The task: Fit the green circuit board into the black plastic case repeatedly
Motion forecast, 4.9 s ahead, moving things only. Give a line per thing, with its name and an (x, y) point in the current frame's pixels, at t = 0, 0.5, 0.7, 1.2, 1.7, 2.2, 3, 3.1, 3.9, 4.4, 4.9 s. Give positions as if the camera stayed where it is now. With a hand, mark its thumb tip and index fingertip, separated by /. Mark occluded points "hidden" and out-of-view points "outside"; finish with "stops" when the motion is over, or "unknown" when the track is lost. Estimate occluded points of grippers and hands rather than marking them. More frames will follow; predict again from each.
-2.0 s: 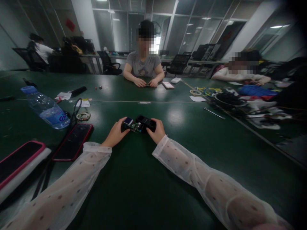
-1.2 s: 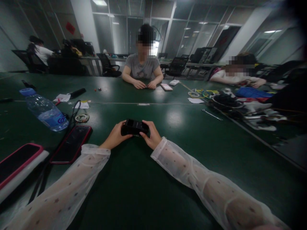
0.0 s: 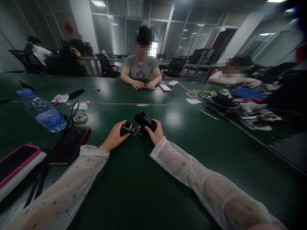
black plastic case: (146, 121) (145, 124) (142, 126) (142, 126) (142, 127) (142, 127) (142, 126) (144, 125) (136, 127) (134, 130) (134, 130)
right hand: (146, 127)/(152, 120) (146, 129)/(150, 121) (144, 132)/(146, 122) (143, 133)/(146, 124) (144, 133)/(146, 124) (144, 133)/(146, 124) (144, 132)/(146, 123) (145, 130)/(148, 122) (138, 135)/(142, 125) (136, 137)/(139, 127) (136, 138)/(140, 126)

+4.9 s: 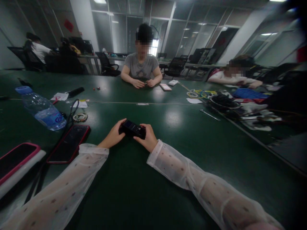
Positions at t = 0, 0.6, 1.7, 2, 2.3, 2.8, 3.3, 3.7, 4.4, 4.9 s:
black plastic case: (134, 129) (134, 129) (148, 126) stops
right hand: (135, 137)/(140, 125) (137, 136)/(141, 126) (149, 131)/(153, 122) stops

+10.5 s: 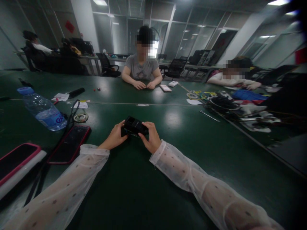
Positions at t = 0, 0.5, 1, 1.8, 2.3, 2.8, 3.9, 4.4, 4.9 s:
black plastic case: (137, 125) (137, 126) (136, 129) (144, 121) (152, 124) (151, 126) stops
right hand: (141, 133)/(142, 123) (141, 133)/(142, 123) (139, 134)/(142, 123) (146, 129)/(152, 119) (153, 130)/(159, 122) (152, 131)/(158, 121) (152, 131)/(156, 122) stops

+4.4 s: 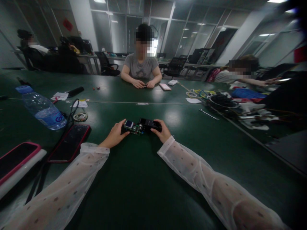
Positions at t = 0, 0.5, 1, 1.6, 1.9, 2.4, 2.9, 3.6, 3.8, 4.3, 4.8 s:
black plastic case: (151, 125) (151, 124) (154, 119) (137, 123) (137, 125) (135, 127) (137, 123) (151, 123) (151, 123) (150, 124) (151, 121)
right hand: (152, 129)/(154, 121) (152, 129)/(154, 121) (154, 125)/(160, 118) (139, 129)/(142, 119) (139, 130)/(142, 120) (138, 133)/(141, 121) (139, 131)/(144, 121) (152, 129)/(157, 120) stops

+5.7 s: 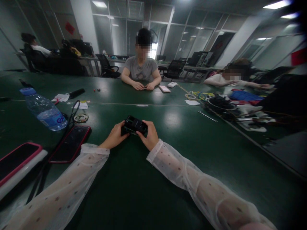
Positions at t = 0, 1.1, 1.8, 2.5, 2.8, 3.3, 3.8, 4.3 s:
black plastic case: (137, 125) (136, 127) (135, 128) (142, 122) (153, 122) (153, 125) (151, 126) (151, 127)
right hand: (139, 131)/(142, 121) (138, 131)/(142, 123) (137, 136)/(140, 125) (143, 130)/(148, 120) (152, 129)/(159, 121) (152, 131)/(158, 125) (151, 133)/(156, 126) (150, 133)/(155, 125)

